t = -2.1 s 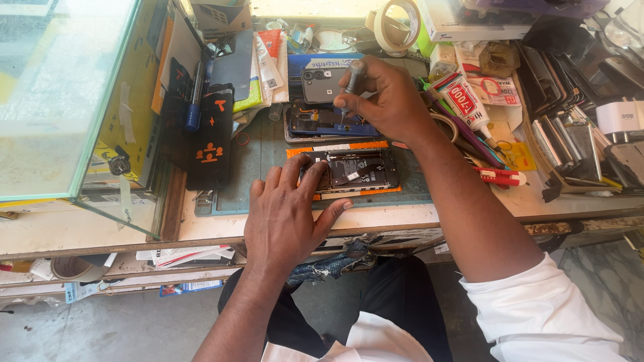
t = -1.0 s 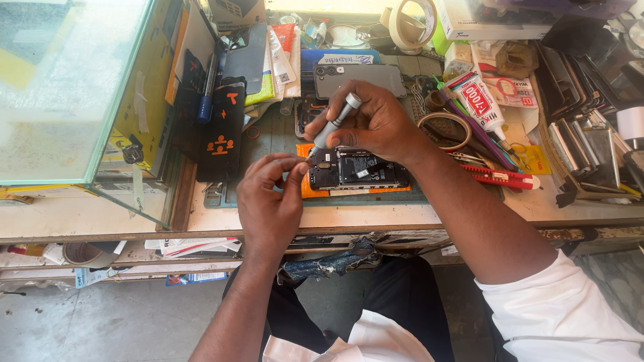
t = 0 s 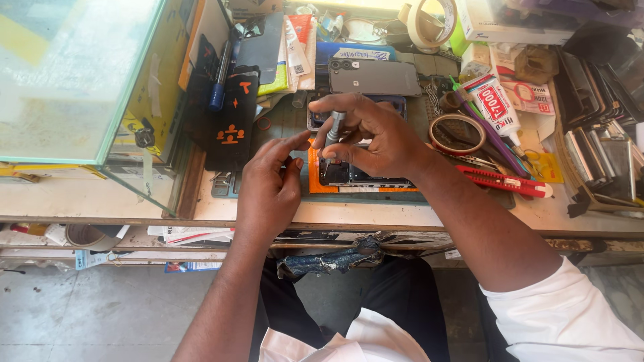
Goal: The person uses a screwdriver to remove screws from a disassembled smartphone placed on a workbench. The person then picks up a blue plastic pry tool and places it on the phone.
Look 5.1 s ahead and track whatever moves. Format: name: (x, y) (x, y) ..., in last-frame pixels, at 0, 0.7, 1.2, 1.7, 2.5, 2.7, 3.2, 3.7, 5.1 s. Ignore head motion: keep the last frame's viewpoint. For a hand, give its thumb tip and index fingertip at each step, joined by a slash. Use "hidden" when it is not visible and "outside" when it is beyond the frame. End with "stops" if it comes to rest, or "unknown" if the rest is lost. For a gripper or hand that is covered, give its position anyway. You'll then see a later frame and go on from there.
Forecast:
grey precision screwdriver: (334, 134) (328, 150) (327, 148) (331, 147) (332, 144) (328, 151) (397, 72) (379, 83) (338, 121)
left hand: (296, 162)/(308, 131) (292, 162)/(304, 136) (300, 165)/(310, 144) (304, 176)/(319, 146) (310, 176)/(316, 163) (311, 177)/(315, 165) (311, 173)/(320, 164) (311, 174)/(320, 163) (315, 167)/(316, 164)
right hand: (327, 157)/(316, 106) (323, 178)/(306, 131) (321, 170)/(307, 132) (319, 172)/(307, 132) (327, 167)/(308, 131) (325, 174)/(306, 136) (384, 86)/(387, 41) (369, 94)/(369, 53) (334, 130)/(337, 95)

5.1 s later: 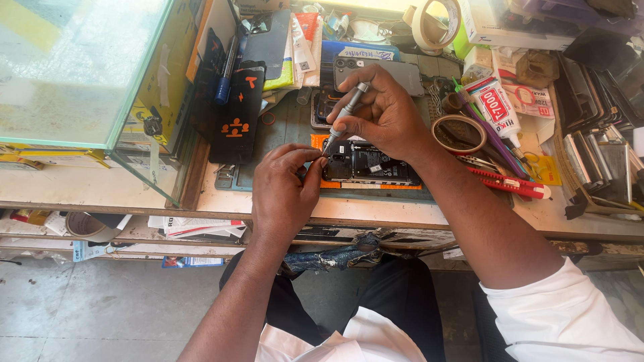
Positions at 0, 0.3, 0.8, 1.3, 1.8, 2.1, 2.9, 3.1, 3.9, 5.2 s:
grey precision screwdriver: (344, 115) (343, 115) (346, 112) (342, 112) (343, 110) (344, 108) (349, 102) (352, 99) (398, 63) (399, 60)
left hand: (319, 161)/(321, 158) (319, 159)/(320, 157) (328, 167)/(315, 137) (341, 175)/(324, 170) (345, 181)/(331, 172) (348, 182)/(329, 159) (355, 185)/(326, 174) (354, 182)/(319, 148) (349, 187)/(322, 140) (360, 189)/(324, 132)
right hand: (340, 124)/(344, 89) (339, 125)/(344, 89) (338, 127)/(341, 85) (330, 128)/(327, 90) (332, 125)/(329, 86) (334, 123)/(333, 82) (340, 113)/(344, 71) (348, 105)/(353, 64) (386, 67)/(421, 14) (390, 59)/(426, 7)

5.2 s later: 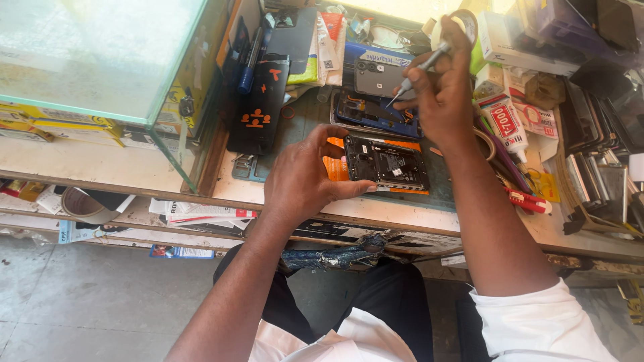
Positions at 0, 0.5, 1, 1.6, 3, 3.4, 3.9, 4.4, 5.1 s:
grey precision screwdriver: (418, 72) (409, 77) (415, 74) (417, 74) (456, 116) (455, 138) (461, 153) (459, 147) (406, 143)
opened black smartphone with exposed battery: (385, 164) (385, 165) (385, 166) (385, 167) (398, 133) (404, 153) (403, 161) (401, 147) (393, 116)
left hand: (372, 192)/(341, 134) (364, 193)/(338, 135) (364, 192)/(338, 135) (360, 193)/(339, 140) (395, 121)/(398, 106) (410, 150)/(407, 134) (412, 159)/(413, 146) (400, 142)/(403, 127) (369, 89)/(366, 75)
right hand: (409, 71)/(448, 26) (391, 91)/(414, 46) (398, 82)/(410, 66) (400, 79)/(411, 69) (421, 120)/(415, 109) (420, 149)/(424, 137) (423, 160)/(428, 149) (424, 145)/(420, 130) (363, 161)/(417, 105)

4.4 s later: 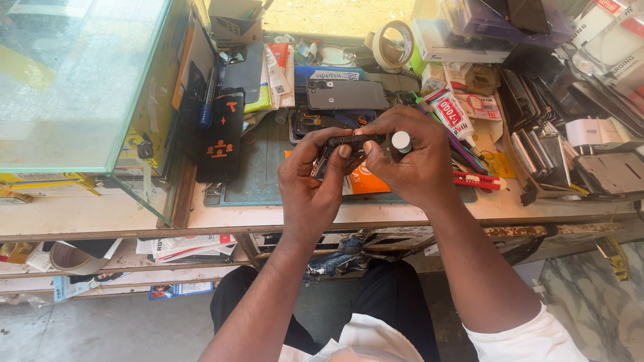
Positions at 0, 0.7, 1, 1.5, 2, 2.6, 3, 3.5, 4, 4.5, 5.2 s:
grey precision screwdriver: (399, 144) (355, 148) (372, 145) (366, 166) (374, 69) (353, 86) (356, 86) (324, 127) (323, 126) (321, 130) (332, 124)
opened black smartphone with exposed battery: (347, 153) (336, 126) (346, 134) (342, 173) (348, 174) stops
left hand: (346, 148)/(347, 135) (311, 106)/(308, 95) (306, 119)/(289, 96) (307, 172)/(293, 155) (325, 194)/(301, 154) (326, 198)/(306, 158) (323, 188)/(302, 157) (308, 176)/(300, 156) (305, 171)/(298, 167) (300, 169)/(296, 166) (300, 179)/(297, 163)
right hand: (370, 147)/(363, 135) (321, 171)/(357, 113) (352, 172)/(352, 113) (358, 191)/(344, 154) (356, 87)/(359, 67) (345, 99)/(351, 59) (348, 94)/(358, 59) (320, 140)/(319, 95) (317, 142)/(318, 99) (317, 147)/(313, 106) (325, 142)/(322, 93)

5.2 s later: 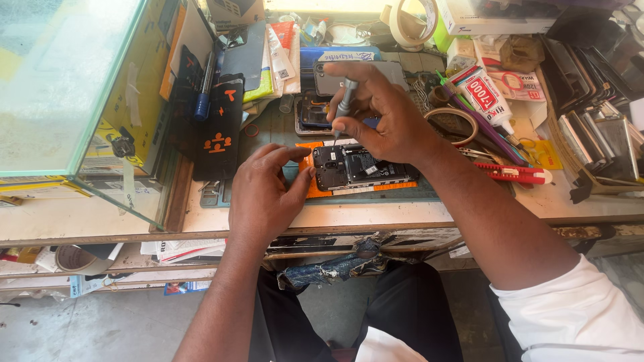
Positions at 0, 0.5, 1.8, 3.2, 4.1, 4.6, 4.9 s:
grey precision screwdriver: (343, 107) (331, 115) (320, 118) (356, 83) (344, 102) (330, 122) (327, 119)
left hand: (308, 172)/(305, 153) (303, 174)/(308, 168) (314, 175)/(311, 169) (315, 176)/(309, 169) (315, 170)/(306, 162) (304, 166)/(303, 160) (301, 163)/(302, 158)
right hand: (335, 128)/(331, 70) (324, 137)/(317, 90) (314, 139)/(305, 94) (341, 92)/(349, 45) (334, 113)/(336, 69) (321, 140)/(326, 102) (322, 135)/(322, 96)

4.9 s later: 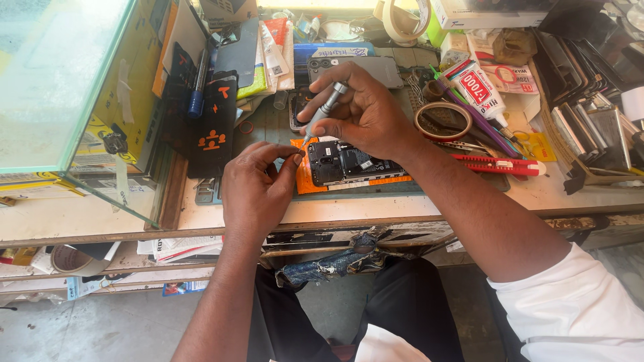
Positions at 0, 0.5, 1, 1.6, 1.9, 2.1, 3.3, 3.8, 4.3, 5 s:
grey precision screwdriver: (322, 113) (333, 110) (325, 127) (325, 129) (330, 124) (325, 128) (371, 75) (365, 76) (330, 108) (319, 114)
left hand: (297, 158)/(297, 152) (302, 166)/(303, 149) (308, 173)/(302, 156) (307, 173)/(302, 156) (307, 173)/(302, 156) (307, 172)/(302, 157) (307, 173)/(302, 156) (307, 171)/(302, 154) (303, 158)/(300, 154) (297, 160)/(294, 156)
right hand: (317, 129)/(316, 89) (325, 129)/(321, 74) (313, 152)/(301, 106) (317, 150)/(301, 109) (316, 154)/(303, 106) (319, 151)/(303, 108) (357, 88)/(360, 40) (354, 89)/(356, 44) (325, 127)/(321, 75) (315, 136)/(307, 85)

